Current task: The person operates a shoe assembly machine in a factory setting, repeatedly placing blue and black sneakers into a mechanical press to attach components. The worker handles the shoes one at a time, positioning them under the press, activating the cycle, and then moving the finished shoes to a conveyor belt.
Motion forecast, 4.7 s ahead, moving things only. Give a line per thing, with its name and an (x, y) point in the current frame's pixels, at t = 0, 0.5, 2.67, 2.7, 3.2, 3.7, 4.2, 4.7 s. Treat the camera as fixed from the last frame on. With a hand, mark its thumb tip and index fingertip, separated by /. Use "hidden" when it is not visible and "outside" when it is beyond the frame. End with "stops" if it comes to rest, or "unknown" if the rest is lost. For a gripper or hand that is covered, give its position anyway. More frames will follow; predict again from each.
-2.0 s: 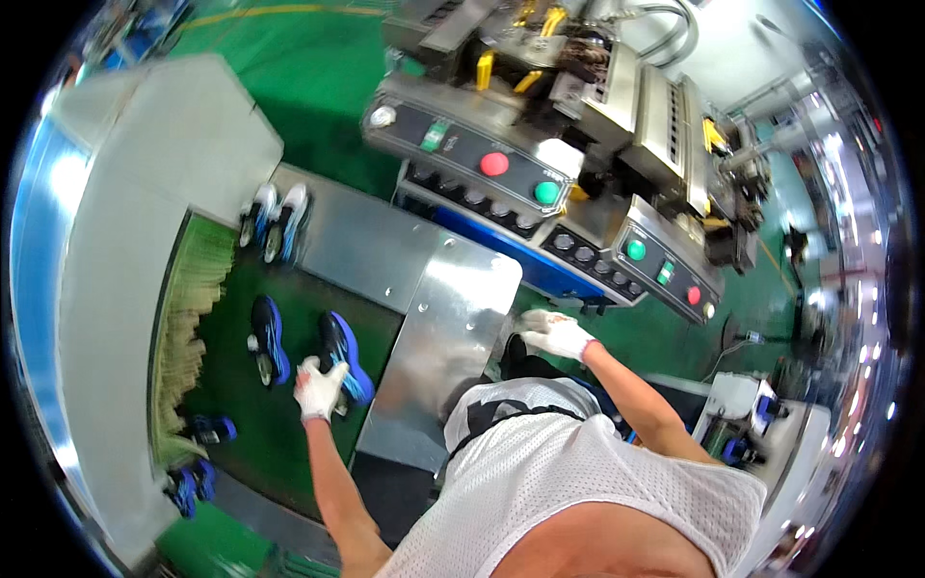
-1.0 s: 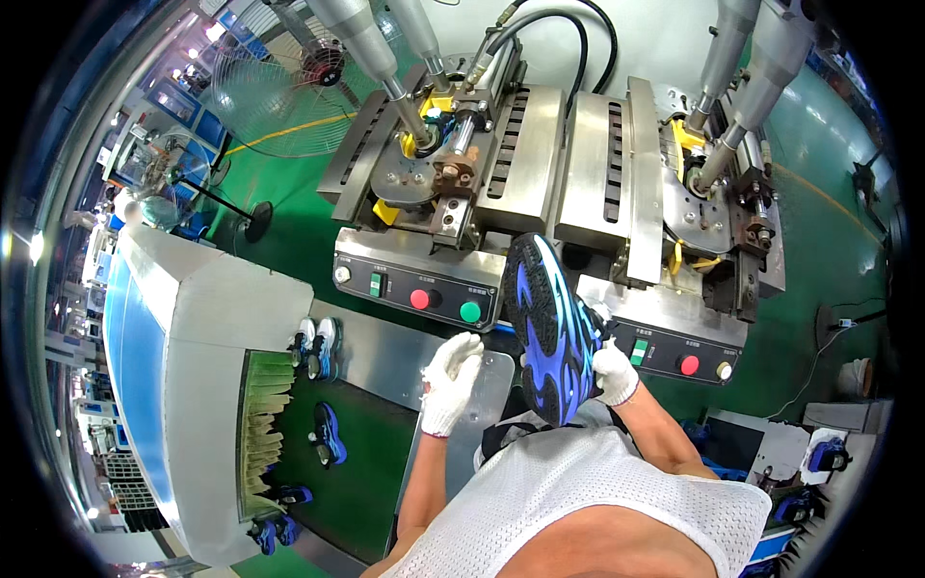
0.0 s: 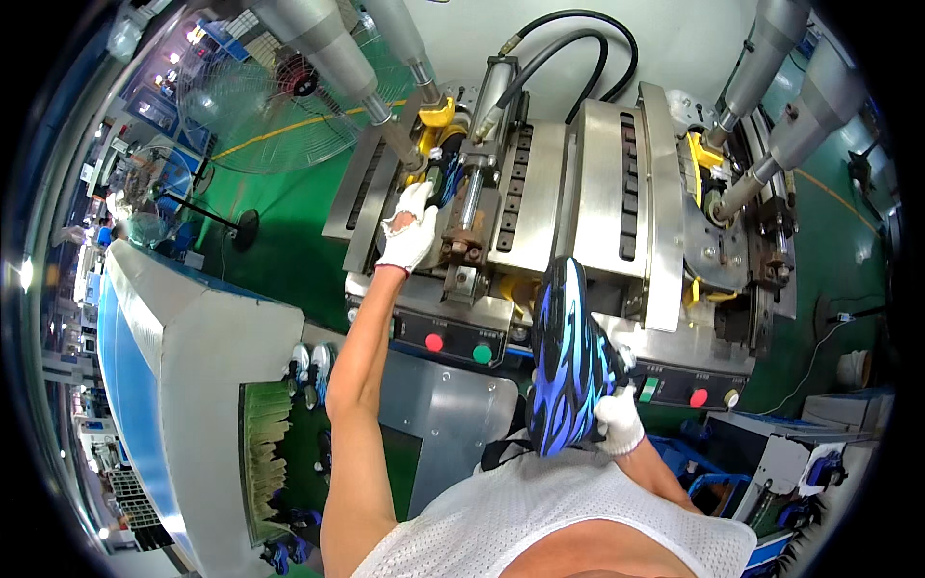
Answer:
black and blue sneaker: (571, 355) (561, 313) hidden hidden hidden (421, 232) hidden hidden
black and blue sneaker: (445, 168) (441, 164) (432, 498) stops
black and blue sneaker: (714, 195) (714, 195) (714, 195) (714, 195) (714, 195) (714, 195) (703, 223) (690, 216)
black and blue sneaker: (301, 519) (301, 519) (307, 523) (308, 522) (349, 521) (483, 448) (727, 418) (734, 398)
left hand: (430, 210)/(425, 185) (445, 157)/(424, 138) (308, 523)/(297, 524) (307, 522)/(298, 522) (344, 525)/(340, 523) (516, 474)/(516, 463) (697, 243)/(671, 212) (688, 211)/(661, 199)
right hand: (587, 405)/(580, 365) (596, 401)/(600, 362) (554, 396)/(545, 356) (555, 403)/(550, 364) (473, 475)/(485, 440) (501, 471)/(509, 433) (714, 444)/(705, 456) (725, 429)/(724, 437)

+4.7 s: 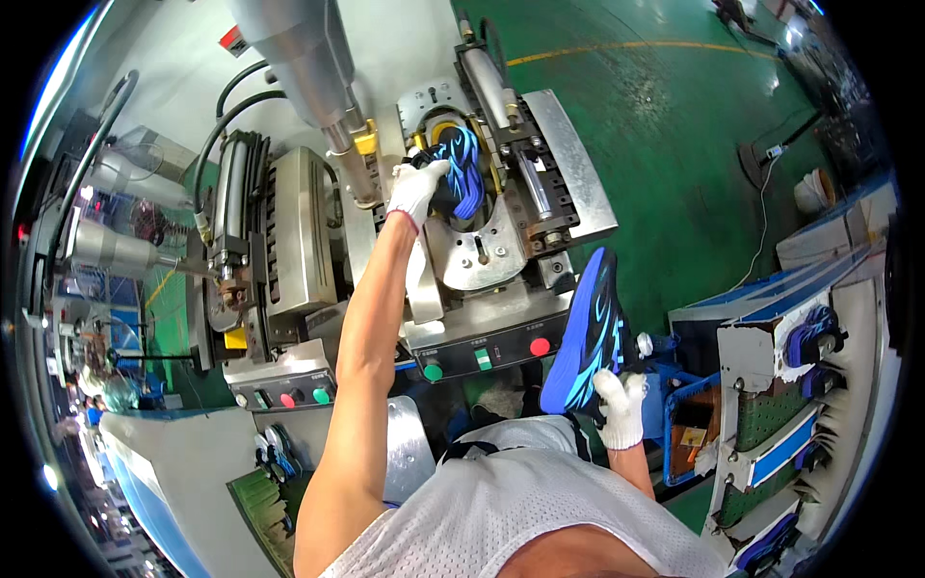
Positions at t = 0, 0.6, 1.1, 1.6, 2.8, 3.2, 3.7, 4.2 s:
black and blue sneaker: (407, 517) (407, 517) (407, 517) (397, 517) (727, 472) (808, 398) (774, 437) hidden
black and blue sneaker: (455, 171) (388, 475) (402, 476) (401, 484) (731, 496) (782, 463) (764, 509) hidden
black and blue sneaker: (587, 335) (461, 166) (480, 133) stops
left hand: (447, 169)/(427, 172) (391, 487)/(365, 476) (416, 473)/(425, 484) (423, 516)/(407, 526) (694, 471)/(708, 431) (784, 405)/(794, 369) (477, 435)/(470, 434) (322, 511)/(317, 517)
right hand: (598, 371)/(611, 377) (457, 163)/(473, 155) (412, 297)/(409, 245) (436, 465)/(407, 433) (715, 507)/(720, 504) (779, 465)/(787, 475) (597, 412)/(601, 389) (500, 407)/(502, 384)

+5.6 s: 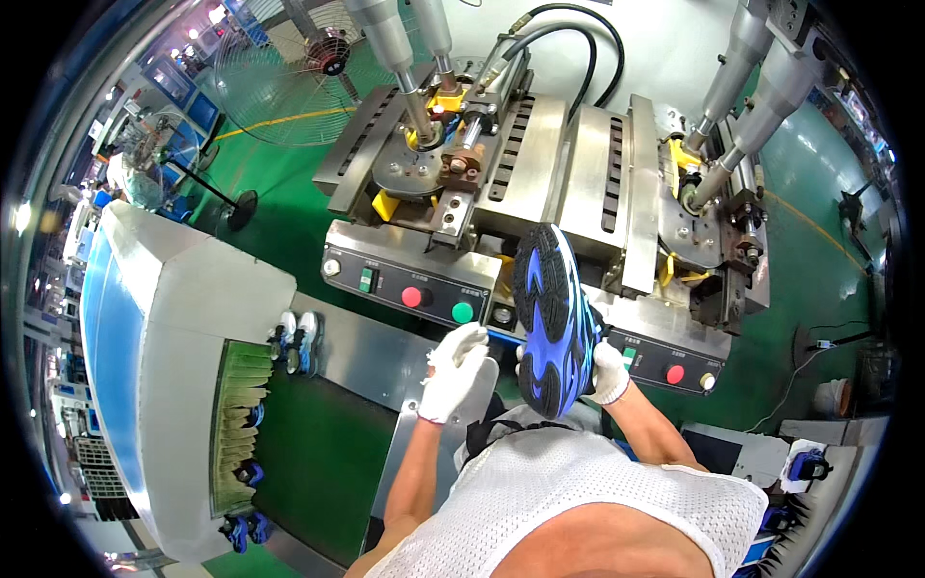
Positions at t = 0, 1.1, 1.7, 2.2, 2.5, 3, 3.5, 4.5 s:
black and blue sneaker: (441, 127) (441, 127) (437, 137) (355, 337) (382, 438) (391, 462) stops
black and blue sneaker: (555, 321) (547, 323) (557, 306) (422, 163) (469, 159) (440, 157) (411, 176) hidden
black and blue sneaker: (249, 473) (249, 473) (249, 473) (249, 473) (249, 473) (249, 473) (249, 473) (298, 471)
left hand: (480, 352)/(475, 330) (438, 188)/(439, 165) (442, 138)/(427, 118) (376, 361)/(348, 339) (398, 457)/(370, 447) (413, 463)/(393, 461) (350, 469)/(341, 466) (302, 470)/(300, 469)
right hand: (577, 355)/(551, 333) (560, 365)/(557, 336) (568, 340)/(567, 325) (432, 152)/(437, 152) (464, 152)/(471, 153) (422, 155)/(432, 135) (479, 327)/(472, 277) (465, 471)/(471, 437)

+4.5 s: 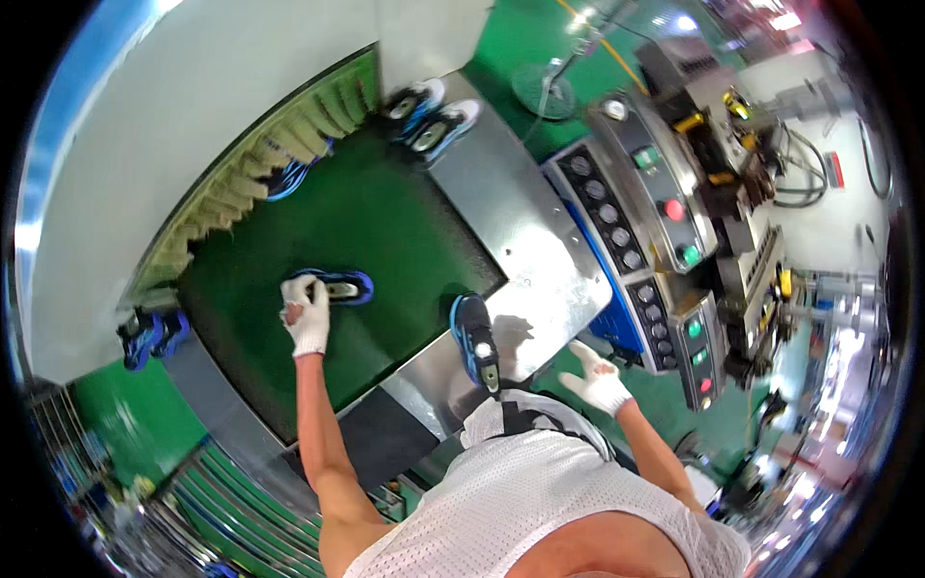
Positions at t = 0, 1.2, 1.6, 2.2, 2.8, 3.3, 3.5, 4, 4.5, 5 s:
black and blue sneaker: (476, 341) (476, 341) (476, 341) (476, 341) (476, 341) (472, 330) (472, 317) (646, 384) (690, 528) (695, 535)
black and blue sneaker: hidden (771, 304) (774, 304) (613, 321) (536, 316) (541, 319) (535, 313) (663, 416) (634, 568) (670, 573)
black and blue sneaker: (330, 288) (733, 420) (739, 399) (746, 281) (766, 291) stops
left hand: (320, 284)/(314, 282) (751, 297)/(746, 273) (759, 285)/(748, 266) (593, 340)/(569, 314) (536, 329)/(498, 327) (495, 361)/(460, 350) (489, 351)/(454, 334) (620, 409)/(612, 363) (671, 522)/(688, 506) (660, 514)/(667, 518)
right hand: (563, 381)/(574, 348) (716, 434)/(708, 437) (724, 415)/(721, 410) (742, 275)/(740, 283) (679, 320)/(702, 295) (533, 354)/(558, 318) (521, 340)/(544, 316) (642, 424)/(627, 424) (625, 561)/(606, 568) (682, 540)/(685, 540)

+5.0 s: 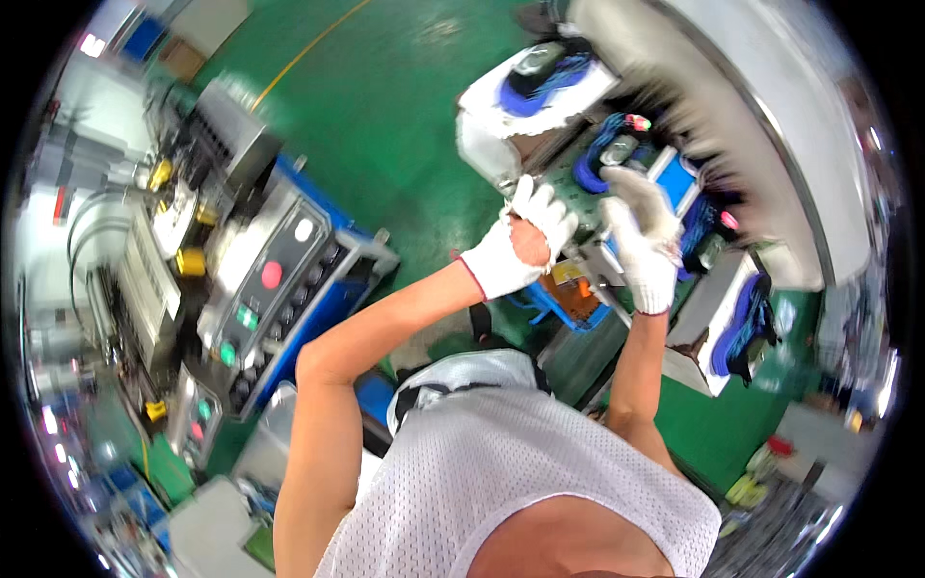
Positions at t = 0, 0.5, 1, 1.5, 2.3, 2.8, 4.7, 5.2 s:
black and blue sneaker: hidden hidden hidden hidden (123, 346) (123, 346) (348, 481) (351, 471)
black and blue sneaker: (308, 540) (308, 540) (308, 540) (317, 532) (250, 461) (188, 356) (141, 349) (139, 366)
left hand: (552, 238)/(567, 214) (385, 385)/(381, 373) (311, 470)/(313, 468) (317, 525)/(314, 534) (249, 459)/(225, 443) (148, 365)/(140, 360) (352, 465)/(347, 476) (345, 510)/(345, 512)
right hand: (610, 208)/(620, 182) (332, 391)/(329, 389) (292, 435)/(289, 429) (334, 397)/(330, 386) (270, 454)/(269, 436) (211, 363)/(211, 347) (140, 348)/(134, 334) (243, 363)/(209, 356)

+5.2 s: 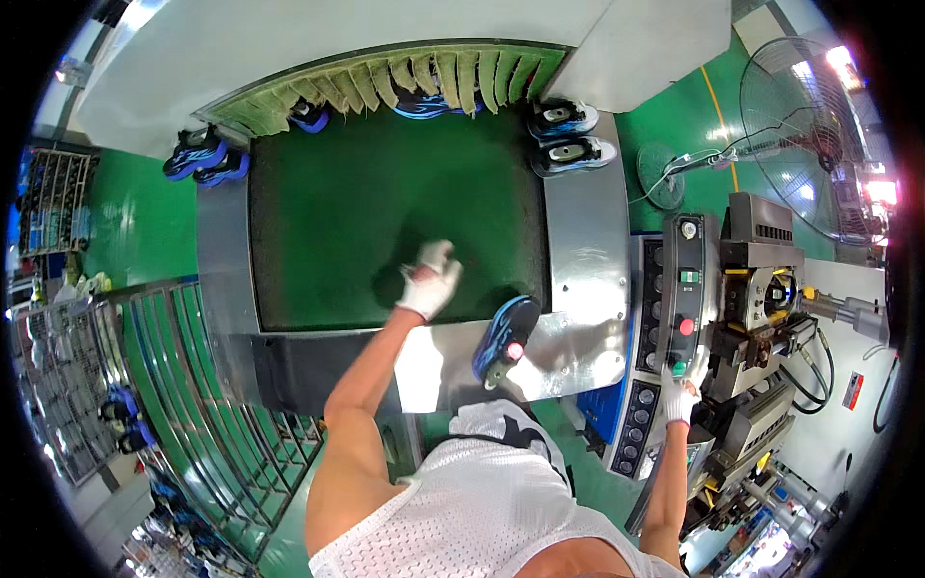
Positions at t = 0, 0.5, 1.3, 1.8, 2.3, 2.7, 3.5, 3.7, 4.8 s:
black and blue sneaker: (504, 341) (504, 341) (504, 341) (504, 341) (504, 341) (504, 341) (504, 341) (504, 341) (568, 355)
black and blue sneaker: (750, 470) (750, 470) (750, 470) (750, 470) (731, 455) (736, 455) (583, 382) (559, 350) (590, 395)
black and blue sneaker: (308, 116) (296, 126) (534, 289) (683, 515) (656, 549) (670, 538) (727, 436) (737, 455) hidden
left hand: (450, 263)/(443, 247) (289, 116)/(281, 111) (519, 315)/(526, 304) (702, 489)/(729, 481) (723, 454)/(732, 432) (740, 448)/(739, 430) (555, 374)/(542, 344) (545, 355)/(523, 329) (546, 378)/(543, 341)
right hand: (665, 369)/(700, 350) (610, 460)/(630, 454) (522, 374)/(555, 337) (651, 510)/(654, 494) (632, 548)/(628, 545) (649, 541)/(643, 541) (727, 429)/(722, 435) (728, 446)/(734, 453) (568, 398)/(566, 397)

